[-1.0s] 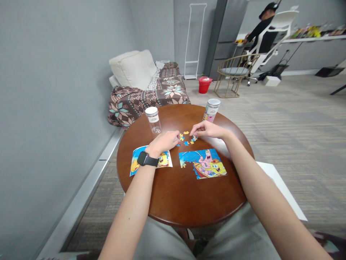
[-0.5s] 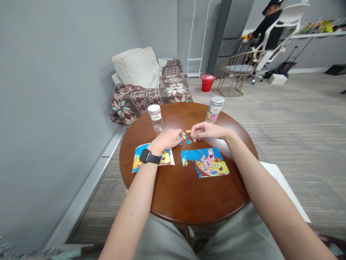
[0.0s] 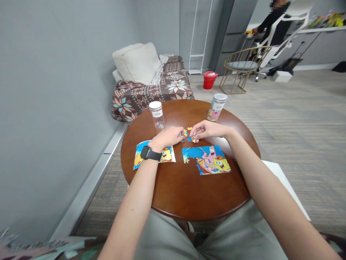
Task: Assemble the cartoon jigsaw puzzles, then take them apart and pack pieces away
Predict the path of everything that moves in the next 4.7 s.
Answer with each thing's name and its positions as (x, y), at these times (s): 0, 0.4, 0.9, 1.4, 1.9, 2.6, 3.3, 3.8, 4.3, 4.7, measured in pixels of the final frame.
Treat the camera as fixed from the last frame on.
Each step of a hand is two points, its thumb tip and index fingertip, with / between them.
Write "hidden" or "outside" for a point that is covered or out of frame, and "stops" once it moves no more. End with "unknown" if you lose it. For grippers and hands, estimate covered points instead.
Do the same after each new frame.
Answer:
small blue patterned puzzle piece: (191, 137) (189, 155) (188, 157) (188, 157) (189, 154) (190, 150) hidden hidden hidden hidden
left hand: (184, 138)/(182, 139) (186, 158)/(180, 152) (186, 157)/(179, 150) (185, 157)/(179, 150) (187, 157)/(179, 150) (187, 156)/(180, 151) (191, 170)/(193, 161) (189, 175)/(193, 165) stops
right hand: (195, 141)/(191, 139) (191, 157)/(189, 156) (191, 158)/(188, 158) (190, 159)/(189, 158) (190, 155)/(189, 156) (190, 150)/(191, 153) (189, 132)/(192, 139) stops

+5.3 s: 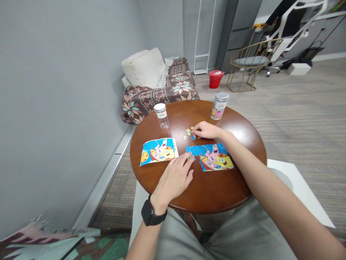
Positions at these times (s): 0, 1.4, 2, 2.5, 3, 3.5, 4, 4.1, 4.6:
small yellow puzzle piece: hidden hidden hidden hidden hidden hidden (193, 131) (192, 130) (192, 154)
left hand: (191, 170)/(196, 159) (192, 171)/(195, 160) (190, 171)/(191, 164) (190, 171)/(191, 167) (190, 171)/(191, 166) (190, 171)/(191, 166) (190, 170)/(193, 161) stops
right hand: (193, 133)/(196, 139) (193, 134)/(196, 139) (193, 133)/(195, 139) (193, 133)/(196, 139) (193, 133)/(196, 139) (194, 134)/(196, 139) (192, 132)/(196, 138) (192, 131)/(196, 137) (196, 161)/(191, 156)

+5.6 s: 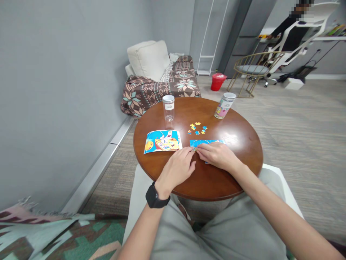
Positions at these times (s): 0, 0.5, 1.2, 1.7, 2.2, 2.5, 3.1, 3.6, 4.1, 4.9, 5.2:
small yellow puzzle piece: (195, 149) (195, 149) (196, 150) (202, 145) (208, 140) (211, 138) (217, 137) (216, 136) (215, 134) (213, 129) (214, 129)
left hand: (194, 161)/(197, 153) (193, 161)/(196, 153) (194, 162)/(196, 153) (194, 162)/(197, 150) (193, 161)/(197, 148) (193, 161)/(196, 152) (192, 161)/(197, 150) (194, 154)/(196, 147) (192, 154)/(195, 147) (195, 118)/(195, 118) (193, 128)/(192, 129)
right hand: (199, 153)/(199, 153) (200, 150)/(199, 153) (200, 153)/(196, 152) (200, 152)/(197, 154) (209, 141)/(204, 142) (213, 139)/(209, 139) (223, 140)/(216, 136) (220, 141)/(214, 138) (218, 135)/(215, 135) (215, 132)/(209, 130) (218, 131)/(214, 128)

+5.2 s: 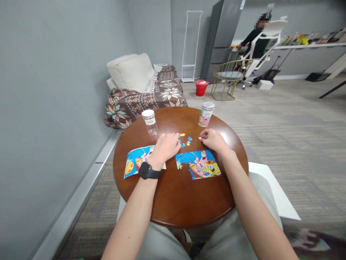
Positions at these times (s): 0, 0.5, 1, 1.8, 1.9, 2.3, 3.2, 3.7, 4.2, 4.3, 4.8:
blue puzzle piece with yellow tip: (190, 139) (190, 139) (190, 139) (189, 137) (189, 137) (184, 138) stops
right hand: (204, 141)/(199, 138) (202, 141)/(197, 141) (195, 139)/(194, 138) (191, 138)/(190, 138) (192, 137)/(190, 138) (186, 139)/(185, 138) (182, 135)/(183, 136) stops

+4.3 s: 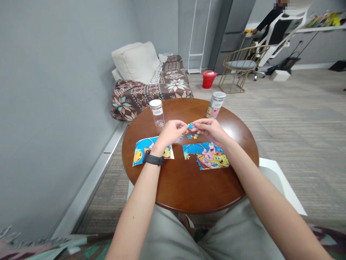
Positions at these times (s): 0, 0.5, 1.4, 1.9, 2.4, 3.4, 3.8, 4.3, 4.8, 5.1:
blue puzzle piece with yellow tip: (191, 126) (192, 127) (192, 137) (190, 142) (192, 140) (192, 141) (191, 144) (191, 154) (191, 156) (192, 156)
left hand: (188, 128)/(188, 131) (189, 129)/(190, 132) (193, 139)/(189, 144) (191, 138)/(190, 142) (190, 140)/(188, 138) (192, 143)/(191, 143) (191, 147)/(189, 148) (190, 141)/(186, 143) stops
right hand: (194, 126)/(193, 125) (193, 127)/(191, 125) (192, 138)/(197, 133) (193, 146)/(193, 139) (193, 143)/(195, 136) (193, 146)/(194, 139) (193, 147)/(192, 143) (191, 154)/(190, 153) (192, 155)/(191, 153) (192, 150)/(192, 151)

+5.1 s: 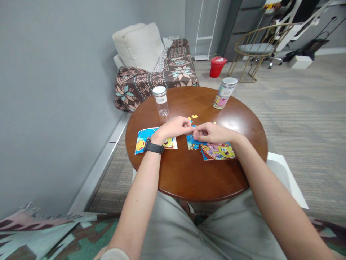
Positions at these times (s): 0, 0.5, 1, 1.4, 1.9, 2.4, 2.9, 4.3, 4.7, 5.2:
blue puzzle piece with yellow tip: (196, 147) (196, 147) (197, 148) (198, 149) (197, 152) (197, 153) (201, 156) (201, 147) (197, 120) (206, 124)
left hand: (194, 129)/(189, 133) (193, 150)/(192, 146) (195, 151)/(193, 147) (195, 152)/(194, 148) (195, 155)/(196, 151) (194, 156)/(195, 151) (197, 158)/(198, 154) (198, 146)/(199, 147) (196, 121)/(193, 123) (187, 123)/(186, 124)
right hand: (196, 140)/(196, 141) (203, 131)/(200, 135) (203, 131)/(200, 135) (204, 131)/(201, 135) (204, 131)/(201, 135) (205, 131)/(200, 135) (213, 120)/(207, 124) (208, 120)/(203, 125) (198, 122)/(197, 121) (201, 126)/(201, 123)

